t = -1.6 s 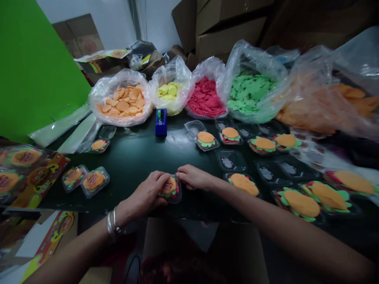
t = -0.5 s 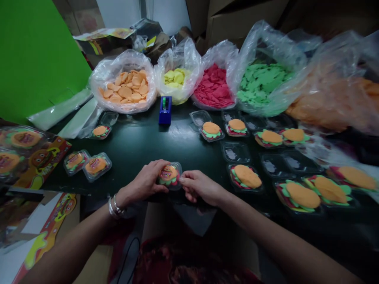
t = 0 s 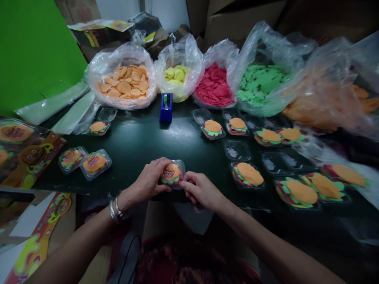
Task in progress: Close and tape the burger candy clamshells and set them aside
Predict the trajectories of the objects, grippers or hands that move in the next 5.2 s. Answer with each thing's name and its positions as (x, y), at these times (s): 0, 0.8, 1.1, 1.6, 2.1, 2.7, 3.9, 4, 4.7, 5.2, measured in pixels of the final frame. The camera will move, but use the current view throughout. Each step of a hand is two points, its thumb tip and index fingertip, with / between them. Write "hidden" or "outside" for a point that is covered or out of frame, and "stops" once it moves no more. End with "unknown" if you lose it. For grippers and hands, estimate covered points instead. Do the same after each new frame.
burger candy clamshell: (172, 174) (173, 162) (184, 166) (186, 176) (186, 175) (194, 174) (196, 182) (198, 183) (215, 256) (226, 221)
left hand: (168, 189)/(173, 164) (175, 175)/(165, 152) (180, 178)/(179, 154) (177, 187)/(186, 164) (176, 186)/(179, 158) (183, 174)/(175, 180) (193, 170)/(189, 172) (193, 172)/(190, 174) (212, 236)/(203, 239) (214, 195)/(210, 202)
right hand: (179, 183)/(185, 189) (183, 166)/(183, 175) (195, 168)/(197, 180) (197, 179)/(199, 170) (185, 186)/(188, 164) (190, 185)/(200, 164) (195, 193)/(198, 172) (197, 196)/(199, 174) (220, 280)/(213, 236) (233, 244)/(224, 203)

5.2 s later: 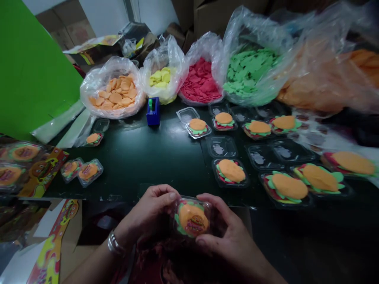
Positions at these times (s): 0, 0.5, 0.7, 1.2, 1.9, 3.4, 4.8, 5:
burger candy clamshell: (192, 219) (182, 183) (179, 177) (166, 174) (165, 168) (189, 252) (200, 267) (197, 267)
left hand: (179, 194)/(179, 201) (172, 176)/(168, 181) (168, 183)/(164, 189) (161, 172)/(161, 157) (155, 167)/(160, 152) (186, 232)/(190, 235) (198, 244)/(202, 250) (194, 244)/(197, 253)
right hand: (198, 239)/(197, 201) (183, 191)/(188, 171) (180, 182)/(186, 165) (168, 175)/(170, 156) (180, 171)/(187, 186) (193, 235)/(194, 242) (203, 244)/(205, 256) (201, 244)/(203, 258)

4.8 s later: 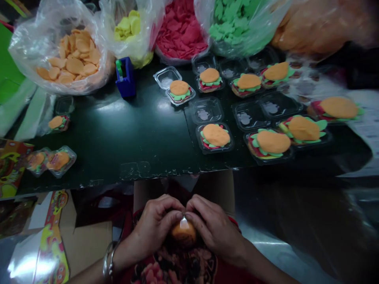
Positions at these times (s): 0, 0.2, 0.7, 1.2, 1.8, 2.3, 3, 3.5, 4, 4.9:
burger candy clamshell: (184, 230) (181, 230) (178, 220) (175, 229) (145, 191) (135, 181) (121, 177) (109, 149) (112, 151) (110, 148)
left hand: (182, 210)/(186, 214) (178, 211)/(182, 218) (179, 200)/(180, 203) (173, 210)/(172, 212) (134, 198)/(140, 170) (130, 181)/(139, 165) (111, 171)/(125, 161) (98, 148)/(109, 140) (101, 151)/(113, 142) (99, 147)/(111, 140)
right hand: (187, 209)/(189, 219) (184, 210)/(187, 221) (181, 200)/(187, 209) (173, 209)/(178, 215) (157, 173)/(164, 180) (141, 164)/(161, 173) (123, 154)/(148, 166) (114, 94)/(123, 82) unknown

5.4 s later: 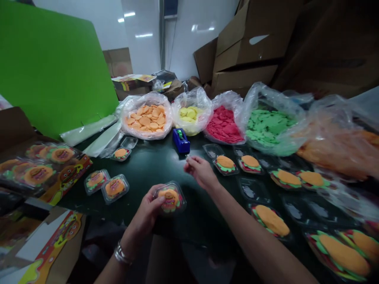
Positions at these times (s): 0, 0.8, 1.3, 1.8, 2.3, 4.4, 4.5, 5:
burger candy clamshell: (169, 199) (186, 191) (190, 193) (200, 205) (199, 219) (167, 143) stops
burger candy clamshell: (121, 154) (121, 154) (121, 154) (121, 154) (121, 154) (126, 150) (132, 149) (188, 202)
piece of clear tape: (187, 159) (208, 212) (200, 207) hidden hidden hidden hidden hidden
left hand: (166, 193)/(165, 185) (182, 185)/(182, 181) (189, 192)/(185, 183) (196, 196)/(196, 191) (200, 214)/(196, 200) (125, 144)/(125, 145) (129, 146)/(130, 148) (135, 197)/(129, 179)
right hand: (187, 155)/(186, 160) (209, 208)/(209, 218) (199, 206)/(203, 217) (207, 221)/(205, 229) (212, 206)/(207, 208) (129, 145)/(129, 147) (138, 146)/(136, 147) (197, 196)/(191, 191)

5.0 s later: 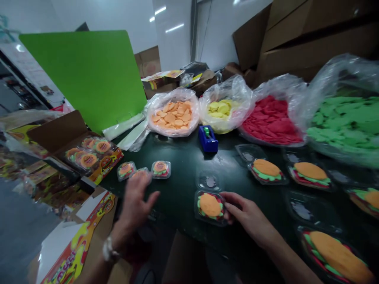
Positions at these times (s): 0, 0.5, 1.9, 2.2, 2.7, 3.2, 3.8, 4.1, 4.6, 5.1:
burger candy clamshell: (211, 206) (215, 201) (227, 209) (222, 205) (228, 209) (224, 204) (220, 203) (219, 206) (219, 209) (222, 208)
burger candy clamshell: (142, 173) (169, 151) (170, 142) stops
burger candy clamshell: (126, 170) (157, 145) (159, 137) stops
left hand: (157, 189)/(153, 172) (175, 154)/(162, 140) (205, 174)/(202, 163) (203, 173)/(209, 169) (202, 216)/(226, 213) (199, 217)/(218, 200) (205, 217)/(209, 193) (200, 213)/(207, 191) (212, 194)/(204, 194) (213, 194)/(206, 195)
right hand: (223, 202)/(216, 195) (223, 199)/(218, 195) (219, 227)/(228, 194) (216, 223)/(232, 190) (213, 224)/(230, 192) (212, 223)/(212, 192) (219, 226)/(213, 194) (218, 225)/(212, 194) (218, 224)/(213, 195) (219, 225)/(215, 195)

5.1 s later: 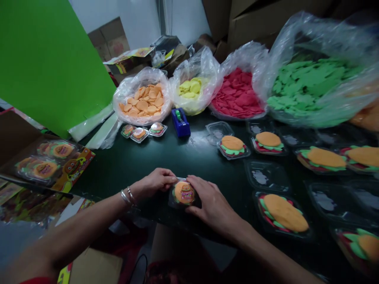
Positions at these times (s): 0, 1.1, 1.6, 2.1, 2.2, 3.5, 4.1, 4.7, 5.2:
burger candy clamshell: (184, 193) (186, 192) (186, 193) (184, 193) (185, 192) (184, 188) (187, 187) (190, 187) (183, 174)
left hand: (181, 178)/(175, 181) (182, 179)/(177, 180) (180, 179)/(176, 182) (179, 177)/(175, 182) (178, 177)/(175, 181) (180, 175)/(183, 177) (189, 174)/(187, 174) (190, 173)/(185, 172) (179, 161)/(175, 163)
right hand: (189, 206)/(184, 179) (197, 198)/(193, 176) (196, 182)/(201, 189) (193, 180)/(201, 190) (193, 179)/(201, 190) (190, 171)/(194, 178) (190, 170)/(193, 174) (187, 167)/(190, 170) (195, 168)/(201, 177)

